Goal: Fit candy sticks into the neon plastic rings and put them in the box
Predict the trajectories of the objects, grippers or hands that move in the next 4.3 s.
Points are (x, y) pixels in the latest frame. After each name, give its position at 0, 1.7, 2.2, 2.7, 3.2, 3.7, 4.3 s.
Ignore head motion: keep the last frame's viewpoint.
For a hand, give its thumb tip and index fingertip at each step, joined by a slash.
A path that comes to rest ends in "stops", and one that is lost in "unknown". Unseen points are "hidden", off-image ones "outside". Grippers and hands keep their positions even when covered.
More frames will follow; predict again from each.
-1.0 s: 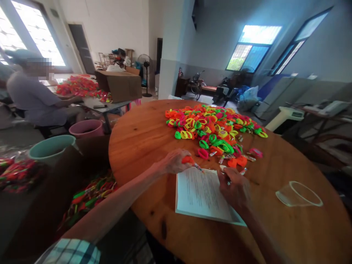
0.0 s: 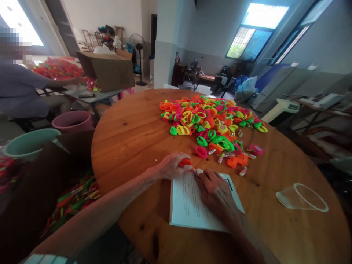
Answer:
pink ring with candy stick: (201, 153) (201, 153) (201, 153) (201, 153) (203, 154) (197, 155) (189, 164)
small white-tipped hand tool: (199, 172) hidden (238, 168) (224, 157) (222, 158) (223, 187) (207, 181)

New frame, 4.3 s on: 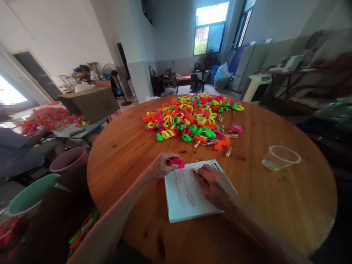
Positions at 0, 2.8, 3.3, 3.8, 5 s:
pink ring with candy stick: (237, 129) (237, 129) (237, 125) hidden (217, 136)
small white-tipped hand tool: (195, 172) (218, 151) (224, 150) (220, 154) (220, 153)
right hand: (198, 174)/(197, 178) (221, 159)/(216, 154) (225, 162)/(216, 158) (225, 161)/(219, 159) (221, 159)/(219, 158)

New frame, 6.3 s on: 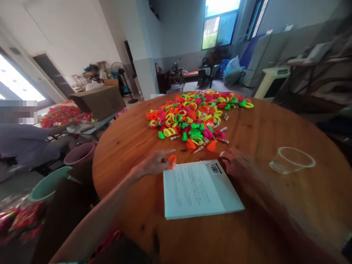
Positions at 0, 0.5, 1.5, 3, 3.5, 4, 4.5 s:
orange ring with candy stick: (172, 161) (168, 163) (179, 166) (176, 162) (139, 158) hidden hidden
orange ring with candy stick: (212, 146) (212, 146) (212, 146) (212, 146) (213, 144) (204, 144) (181, 159)
small white-tipped hand tool: (223, 155) (222, 153) hidden (186, 165) hidden hidden hidden
left hand: (170, 162)/(177, 154) (166, 163)/(172, 161) (178, 168)/(178, 172) (178, 163)/(179, 165) (145, 162)/(146, 159) (93, 185)/(88, 179) (183, 161)/(183, 162)

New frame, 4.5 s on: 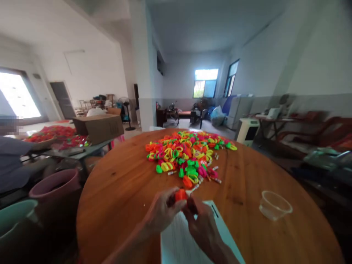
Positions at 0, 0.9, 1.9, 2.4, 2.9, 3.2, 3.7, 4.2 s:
orange ring with candy stick: (181, 196) (168, 190) (162, 191) (161, 192) (174, 202) stops
small white-tipped hand tool: hidden (191, 179) (160, 166) (174, 181) (195, 203) (191, 209) (187, 201) (187, 205)
left hand: (185, 199)/(184, 200) (168, 193)/(168, 185) (163, 197)/(163, 191) (162, 196)/(163, 193) (176, 207)/(178, 202) (177, 204)/(179, 200) (178, 204)/(179, 201) (178, 204)/(179, 198)
right hand: (184, 200)/(186, 203) (187, 177)/(187, 178) (164, 175)/(159, 173) unknown

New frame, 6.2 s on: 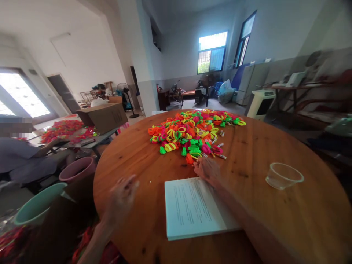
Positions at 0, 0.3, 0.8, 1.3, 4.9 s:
orange ring with candy stick: (189, 159) (192, 158) (184, 160) (178, 171) hidden
small white-tipped hand tool: (198, 161) (198, 162) (197, 164) (196, 167) (220, 168)
left hand: (138, 184)/(137, 178) (188, 160)/(185, 163) (180, 164)/(178, 167) (172, 174)/(172, 176) (180, 169)/(181, 162)
right hand: (197, 163)/(198, 165) (198, 163)/(199, 167) (200, 167)/(199, 164) (195, 172)/(198, 175) (224, 171)/(220, 170)

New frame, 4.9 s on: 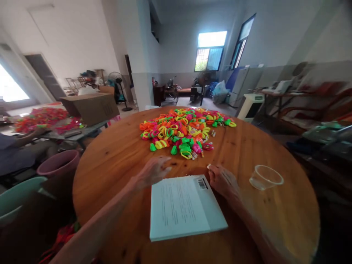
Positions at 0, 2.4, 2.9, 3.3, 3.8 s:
yellow ring with candy stick: (186, 155) hidden hidden hidden (171, 175)
small white-tipped hand tool: (210, 167) hidden hidden hidden (181, 179)

